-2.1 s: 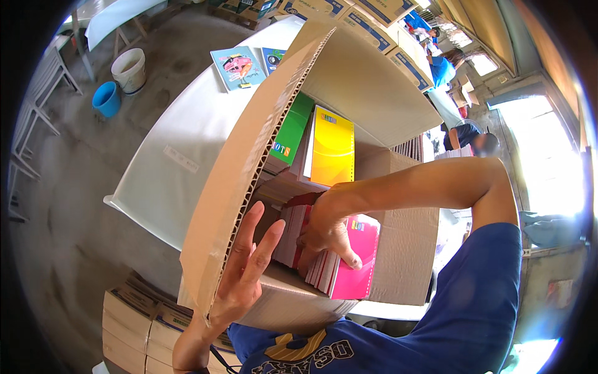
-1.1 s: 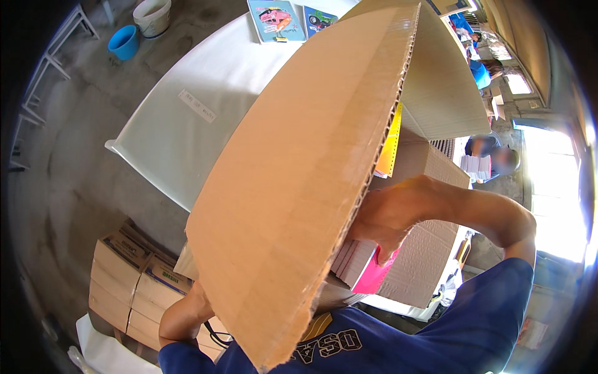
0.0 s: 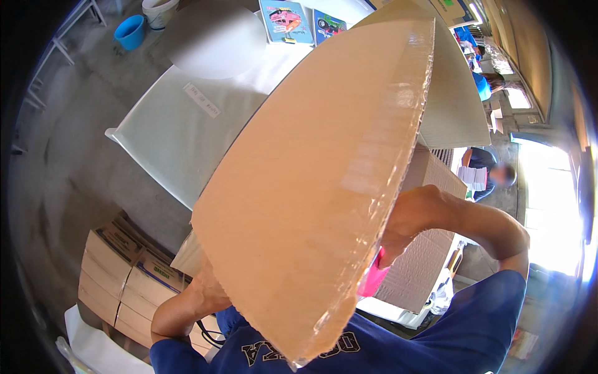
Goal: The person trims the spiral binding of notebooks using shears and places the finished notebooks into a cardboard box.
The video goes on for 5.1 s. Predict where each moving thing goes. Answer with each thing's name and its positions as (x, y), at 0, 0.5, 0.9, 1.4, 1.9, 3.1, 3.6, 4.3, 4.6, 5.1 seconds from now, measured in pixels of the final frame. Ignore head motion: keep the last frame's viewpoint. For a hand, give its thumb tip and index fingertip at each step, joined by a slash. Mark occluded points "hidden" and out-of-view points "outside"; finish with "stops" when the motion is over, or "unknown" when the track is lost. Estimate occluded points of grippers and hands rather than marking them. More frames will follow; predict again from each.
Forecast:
thick stack of pink notebooks: (374, 274) (378, 278) (379, 278) (379, 278) hidden (367, 262) hidden hidden hidden hidden
right hand: (385, 268)/(341, 242) (381, 268)/(334, 240) (385, 268)/(339, 242) (384, 267)/(337, 241) (383, 268)/(335, 238) (394, 267)/(333, 240) (329, 244)/(327, 240) (341, 231)/(342, 232) (338, 234)/(343, 232) (335, 236)/(341, 231)

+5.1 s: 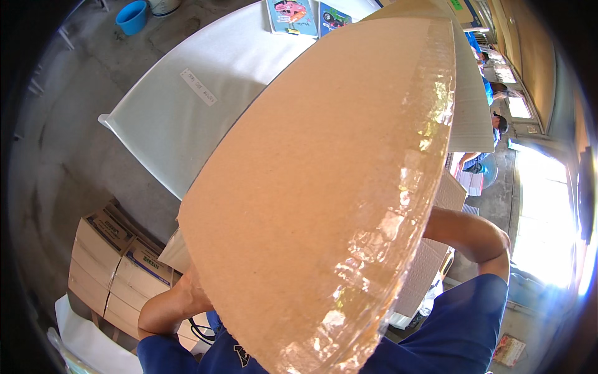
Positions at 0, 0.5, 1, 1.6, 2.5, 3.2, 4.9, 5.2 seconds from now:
large open cardboard box: (322, 189) (322, 188) (322, 185) (320, 187) (324, 180) (329, 181) (343, 170) (343, 171)
thick stack of pink notebooks: hidden hidden hidden hidden hidden (384, 265) (366, 260) (387, 276)
left hand: (260, 225)/(309, 208) (260, 225)/(309, 208) (259, 226)/(308, 209) (258, 226)/(307, 209) (258, 224)/(308, 206) (259, 225)/(311, 205) (261, 221)/(308, 205) (250, 234)/(302, 209)
right hand: (330, 235)/(336, 230) (332, 237)/(338, 236) (329, 237)/(312, 239) (332, 230)/(321, 228) (326, 230)/(318, 232) (330, 229)/(324, 226) (394, 264)/(323, 245) (422, 279)/(340, 249)

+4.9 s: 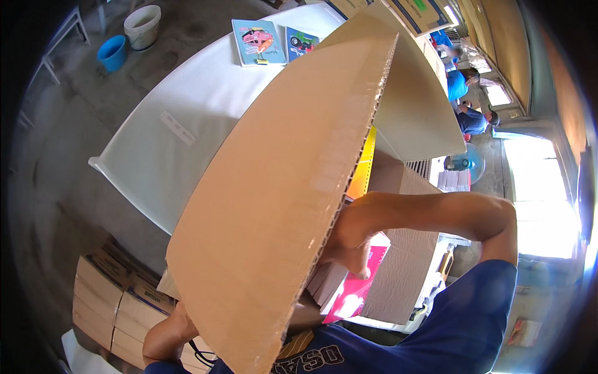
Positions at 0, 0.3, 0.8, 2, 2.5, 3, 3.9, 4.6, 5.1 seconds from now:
large open cardboard box: (308, 198) (310, 199) (339, 195) (292, 172) (322, 216) (316, 230) (302, 204) (299, 207) (307, 200)
thick stack of pink notebooks: (349, 276) (366, 289) (457, 275) (359, 275) (377, 286) stops
thick stack of pink notebooks: hidden hidden (314, 240) (314, 240) (314, 240) (302, 239) hidden hidden hidden
left hand: (241, 251)/(279, 234) (234, 263)/(275, 237) (243, 255)/(284, 233) (187, 205)/(202, 170) (215, 225)/(237, 196) (231, 258)/(234, 232) (245, 304)/(239, 286) (238, 302)/(239, 290) (232, 303)/(238, 280)
right hand: (375, 276)/(307, 266) (402, 288)/(316, 269) (484, 293)/(471, 236) (366, 276)/(348, 273) (431, 302)/(433, 301) (317, 245)/(277, 229) (319, 261)/(282, 240) (328, 265)/(284, 241) (322, 261)/(281, 245)

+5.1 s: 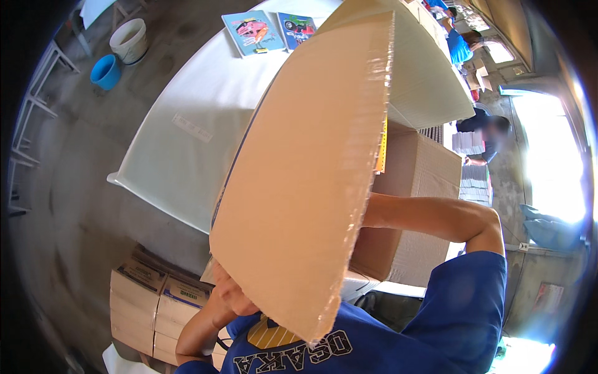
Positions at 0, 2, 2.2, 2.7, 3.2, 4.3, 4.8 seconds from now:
large open cardboard box: (332, 178) (341, 169) (332, 164) (321, 157) (317, 162) (344, 180) (339, 178)
thick stack of pink notebooks: hidden (421, 236) (399, 231) (370, 238) (370, 239) hidden hidden
small stack of pink notebooks: hidden (360, 231) (360, 231) (360, 231) (360, 231) (321, 224) (327, 232)
left hand: (273, 285)/(277, 263) (231, 226)/(236, 195) (223, 221)/(228, 187) (201, 222)/(214, 184) (203, 223)/(214, 184) (246, 264)/(261, 251) (241, 266)/(259, 260)
right hand: (351, 234)/(310, 224) (429, 243)/(421, 224) (408, 237)/(392, 216) (367, 242)/(355, 230) (366, 246)/(359, 230) (309, 213)/(293, 209) (311, 214)/(301, 210)

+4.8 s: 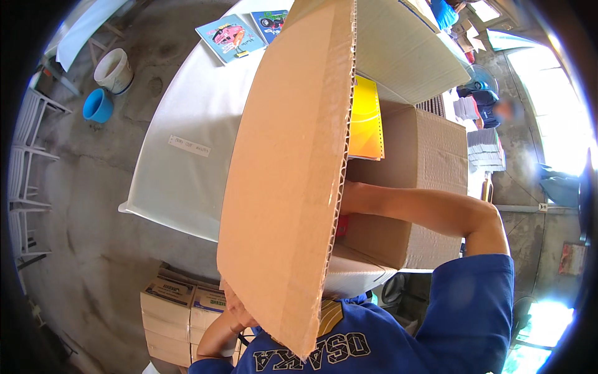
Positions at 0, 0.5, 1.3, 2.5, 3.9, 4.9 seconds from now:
large open cardboard box: (336, 173) (338, 176) (349, 166) (339, 167) (341, 176) (349, 179)
small stack of pink notebooks: (342, 223) (338, 219) (328, 207) (415, 227) hidden hidden
thin bunch of pink notebooks: hidden hidden hidden (343, 216) (315, 207) (316, 202)
left hand: (255, 274)/(265, 270) (251, 274)/(264, 270) (259, 265)/(268, 264) (235, 252)/(220, 226) (269, 264)/(287, 257) (267, 267)/(278, 272)
right hand: (323, 207)/(312, 205) (321, 208)/(310, 207) (347, 213)/(315, 207) (407, 234)/(396, 219) (304, 209)/(296, 205) (310, 220)/(306, 218)

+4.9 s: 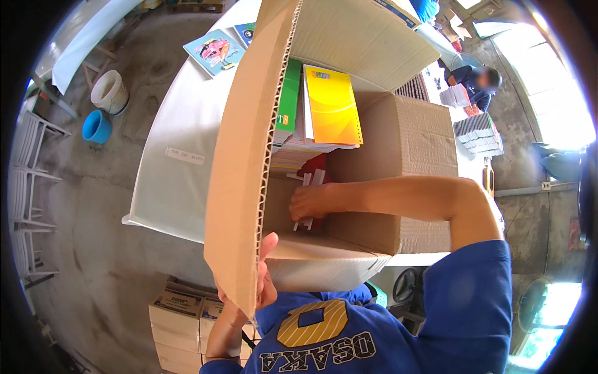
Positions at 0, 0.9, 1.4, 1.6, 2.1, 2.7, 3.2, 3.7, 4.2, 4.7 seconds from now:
large open cardboard box: (322, 164) (331, 158) (299, 143) (289, 143) (279, 135) (272, 137) (273, 136) (274, 137) (270, 137) (280, 141)
thin bunch of pink notebooks: (310, 200) (461, 227) (419, 218) (417, 219) (427, 220) stops
pink spiral notebook: hidden hidden hidden hidden (400, 213) (407, 216) (421, 221) (428, 220) hidden hidden
pink spiral notebook: hidden hidden hidden hidden hidden (389, 213) (389, 213) (400, 216) (433, 223) (420, 222)
left hand: (254, 259)/(255, 255) (220, 247)/(198, 220) (200, 245)/(177, 219) (198, 245)/(177, 216) (192, 242)/(176, 209) (186, 245)/(169, 211) (189, 248)/(169, 212) (192, 250)/(171, 215) (185, 252)/(168, 218) (194, 250)/(184, 213)
right hand: (305, 218)/(301, 217) (471, 229)/(469, 224) (430, 219)/(425, 222) (424, 223)/(420, 240) (409, 220)/(411, 223) (418, 222)/(418, 226) (432, 227)/(431, 228) (409, 225)/(414, 229) (439, 229)/(434, 230) (429, 228)/(429, 232)

